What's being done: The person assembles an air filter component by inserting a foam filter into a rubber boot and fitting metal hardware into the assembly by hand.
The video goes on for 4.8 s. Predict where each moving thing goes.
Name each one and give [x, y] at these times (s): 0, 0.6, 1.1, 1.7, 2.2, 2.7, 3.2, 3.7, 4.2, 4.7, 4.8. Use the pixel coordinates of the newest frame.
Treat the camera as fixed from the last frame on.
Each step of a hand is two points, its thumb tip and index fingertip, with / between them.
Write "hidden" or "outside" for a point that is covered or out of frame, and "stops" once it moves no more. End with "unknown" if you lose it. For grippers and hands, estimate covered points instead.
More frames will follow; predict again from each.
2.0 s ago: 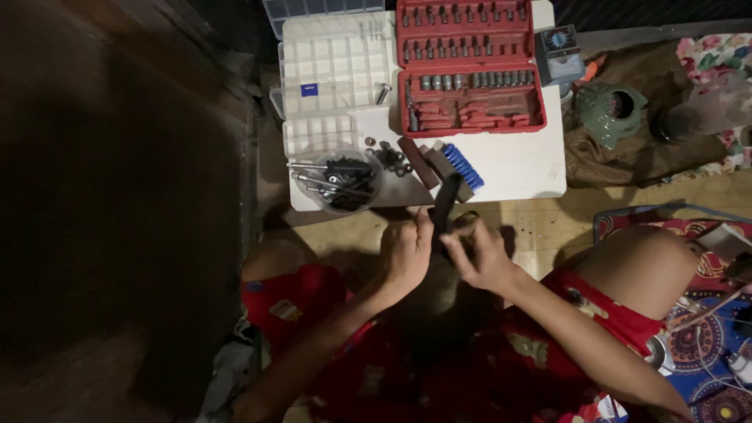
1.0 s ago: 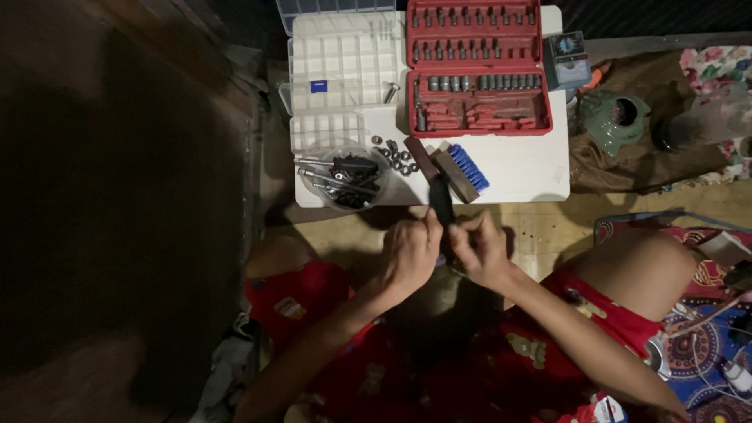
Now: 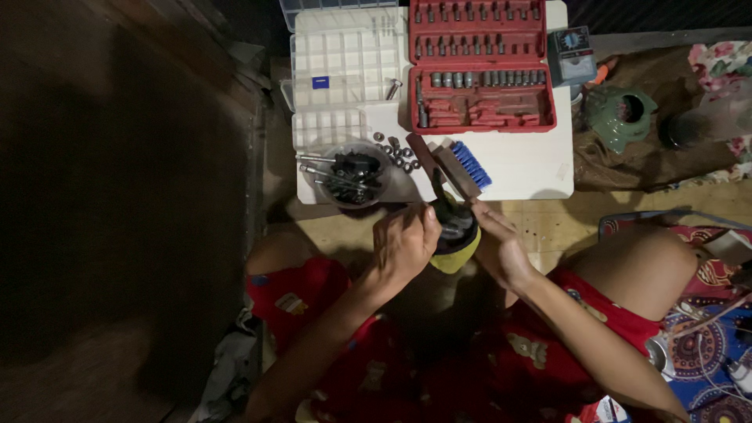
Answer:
yellow and gray cloth: [454, 233] [457, 216] [450, 220] [452, 229] [452, 260] [454, 280] [446, 261] [447, 269] [448, 280] [445, 248] [441, 241]
left hand: [433, 208]/[429, 221] [432, 214]/[420, 219] [422, 207]/[415, 218] [431, 208]/[429, 210] [450, 228]/[443, 232] [452, 223]/[443, 228] [440, 219]/[429, 242] [442, 219]/[433, 240] [446, 228]/[430, 235] [439, 210]/[436, 225] [434, 232]/[438, 212]
right hand: [478, 208]/[457, 206] [474, 225]/[465, 202] [473, 214]/[462, 203] [464, 240]/[460, 223] [460, 242]/[462, 236] [467, 240]/[463, 230] [453, 218]/[455, 230] [461, 224]/[462, 237] [455, 231]/[449, 239] [456, 217]/[459, 224] [447, 224]/[462, 228]

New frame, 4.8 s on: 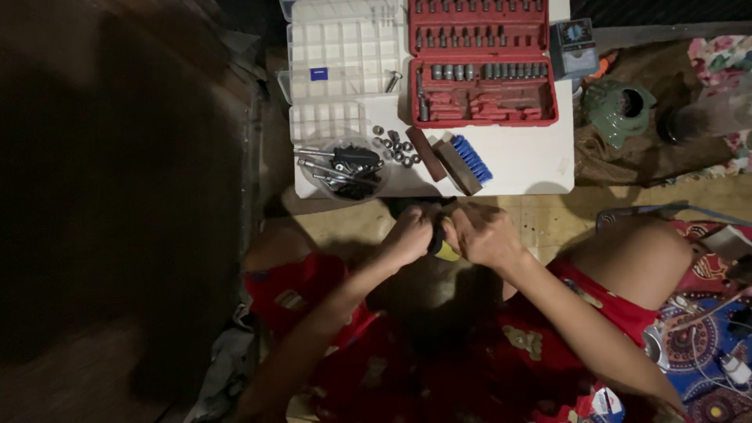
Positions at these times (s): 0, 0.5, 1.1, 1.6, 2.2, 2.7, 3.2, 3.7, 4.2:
yellow and gray cloth: [441, 237] [450, 276] [454, 242] [455, 242] [454, 228] [443, 266] [441, 252] [465, 233] [444, 241]
metal socket: hidden hidden hidden hidden hidden hidden hidden [469, 237] [498, 223]
left hand: [433, 229]/[437, 209] [462, 228]/[437, 226] [440, 212]/[449, 226] [454, 211]/[443, 210] [447, 195]/[440, 215] [445, 212]/[436, 216] [446, 205]/[435, 211] [491, 251]/[458, 224] [405, 208]/[424, 213]
right hand: [448, 220]/[462, 225] [461, 226]/[450, 232] [457, 218]/[474, 220] [461, 200]/[451, 210] [456, 209]/[467, 212] [457, 212]/[459, 217] [462, 209]/[463, 227] [472, 209]/[462, 215] [501, 201]/[497, 199]

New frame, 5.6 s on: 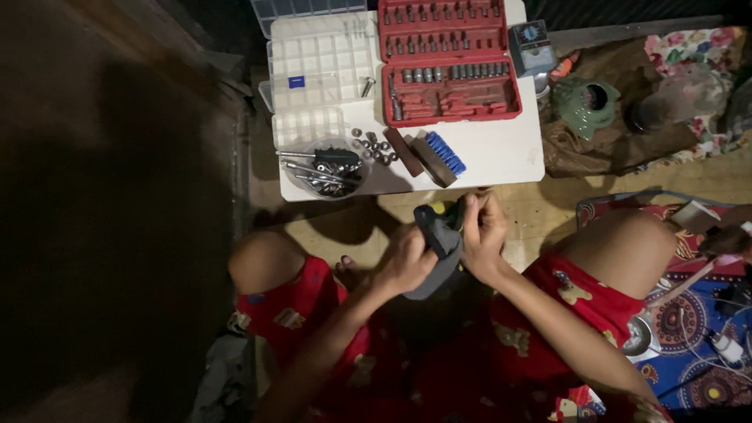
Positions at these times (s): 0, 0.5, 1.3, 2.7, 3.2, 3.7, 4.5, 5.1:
yellow and gray cloth: [436, 249] [431, 244] [421, 269] [416, 227] [424, 228] [419, 222] [425, 231] [422, 215]
left hand: [443, 241]/[442, 235] [427, 231]/[423, 235] [416, 223]/[424, 232] [405, 203]/[406, 223] [389, 205]/[399, 230] [390, 217]/[397, 196] [418, 219]/[431, 213] [414, 220]/[420, 211]
right hand: [471, 198]/[469, 211] [453, 222]/[453, 220] [436, 222]/[446, 226] [428, 221]/[438, 210] [468, 196]/[463, 203] [471, 192]/[471, 194] [433, 229]/[435, 207] [436, 229]/[448, 211]

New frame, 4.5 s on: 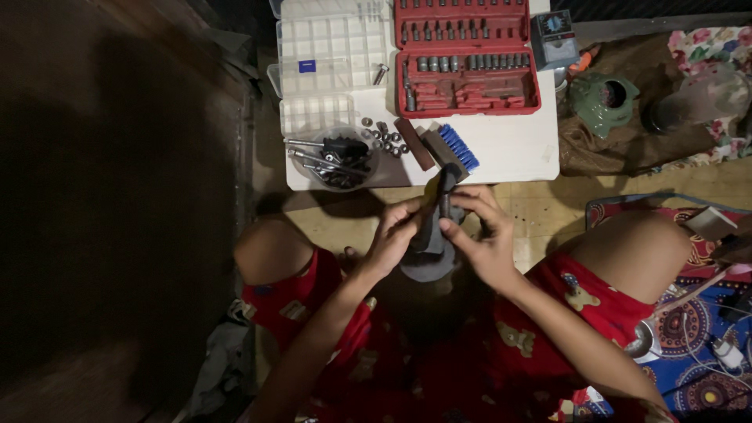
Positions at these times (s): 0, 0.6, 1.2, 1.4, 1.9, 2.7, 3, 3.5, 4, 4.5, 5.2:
yellow and gray cloth: [432, 226] [430, 209] [419, 198] [426, 205] [432, 225] [428, 246] [435, 223] [430, 271] [433, 232] [435, 213] [418, 272]
metal socket: hidden [442, 205] [454, 204] [466, 200] hidden hidden hidden hidden hidden hidden hidden
left hand: [426, 213]/[440, 207] [422, 213]/[428, 204] [400, 208]/[399, 195] [401, 212]/[412, 200] [435, 229]/[439, 222] [433, 242]/[434, 246] [437, 240]/[435, 238] [429, 244]/[433, 244] [437, 233]/[423, 248] [439, 238]/[433, 239] [428, 248]/[429, 252]
right hand: [441, 224]/[445, 202] [444, 224]/[458, 205] [467, 210]/[471, 192] [484, 201]/[478, 190] [459, 233]/[458, 214] [457, 247]/[457, 230] [456, 237]/[458, 222] [453, 244]/[453, 230] [460, 227]/[463, 217] [458, 228]/[457, 233] [451, 237]/[474, 256]

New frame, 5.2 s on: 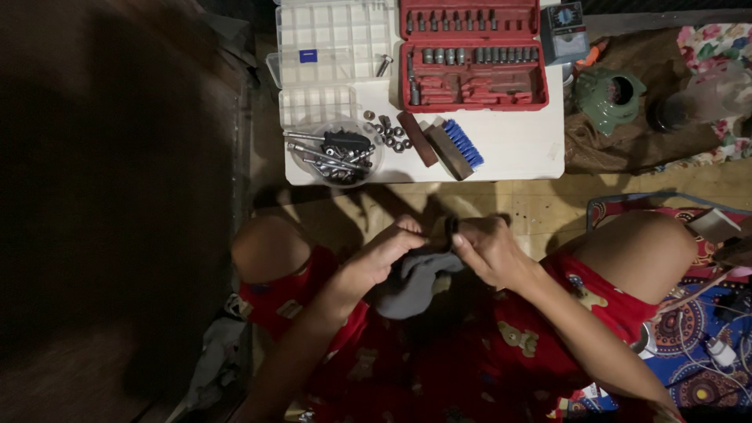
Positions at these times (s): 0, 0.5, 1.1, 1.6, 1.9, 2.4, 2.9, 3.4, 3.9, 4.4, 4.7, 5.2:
yellow and gray cloth: [419, 270] [434, 213] [423, 271] [426, 246] [429, 238] [414, 254] [410, 253] [418, 245] [416, 252] [424, 233] [424, 234] [443, 216]
metal socket: hidden hidden hidden hidden hidden hidden [446, 240] [444, 238] [445, 238] [441, 232] [456, 234] [503, 219]
left hand: [430, 245]/[432, 249] [438, 238]/[433, 238] [436, 246]/[434, 256] [441, 232]/[428, 243] [440, 236]/[431, 245] [431, 234]/[424, 246] [422, 227]/[423, 234] [431, 234]/[424, 240] [410, 241]/[417, 231] [409, 219]/[408, 210] [418, 223]/[425, 217] [411, 237]/[436, 220]
right hand: [455, 236]/[478, 255] [458, 231]/[461, 239] [462, 231]/[465, 241] [457, 224]/[466, 237] [454, 231]/[466, 250] [455, 258]/[456, 232] [444, 254]/[445, 234] [447, 241]/[446, 247] [451, 247]/[449, 233] [446, 246]/[442, 230] [472, 242]/[475, 221] [514, 215]/[509, 189]

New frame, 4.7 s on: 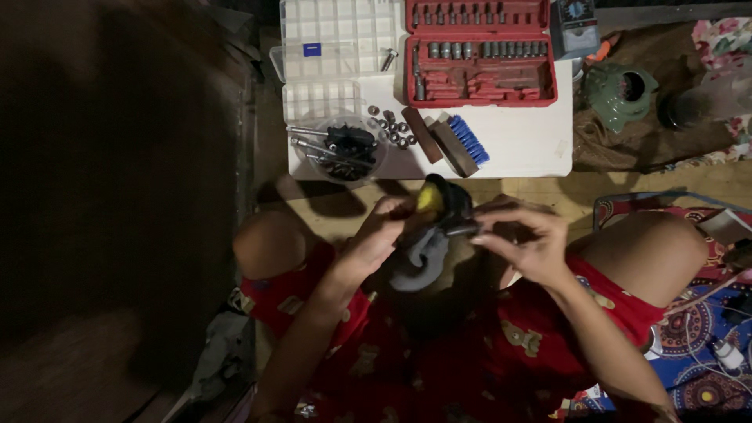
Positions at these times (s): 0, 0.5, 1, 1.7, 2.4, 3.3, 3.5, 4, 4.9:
yellow and gray cloth: [429, 229] [449, 211] [433, 204] [432, 207] [434, 215] [420, 207] [421, 203] [433, 204] [429, 206]
metal socket: [462, 229] [510, 215] [478, 226] [467, 223] [459, 234] [448, 218] [447, 221] [465, 226] [458, 231]
left hand: [422, 217]/[430, 211] [416, 232]/[441, 214] [424, 230]/[420, 235] [442, 233]/[443, 217] [447, 238]/[445, 224] [434, 210]/[437, 207] [433, 212]/[436, 207] [448, 234]/[444, 224] [440, 222]/[438, 212]
right hand: [477, 237]/[481, 217] [521, 211]/[517, 185] [481, 237]/[502, 204] [482, 219]/[470, 228] [458, 241]/[478, 255] [450, 231]/[467, 226] [448, 233]/[465, 227] [473, 219]/[477, 251] [464, 230]/[462, 251]

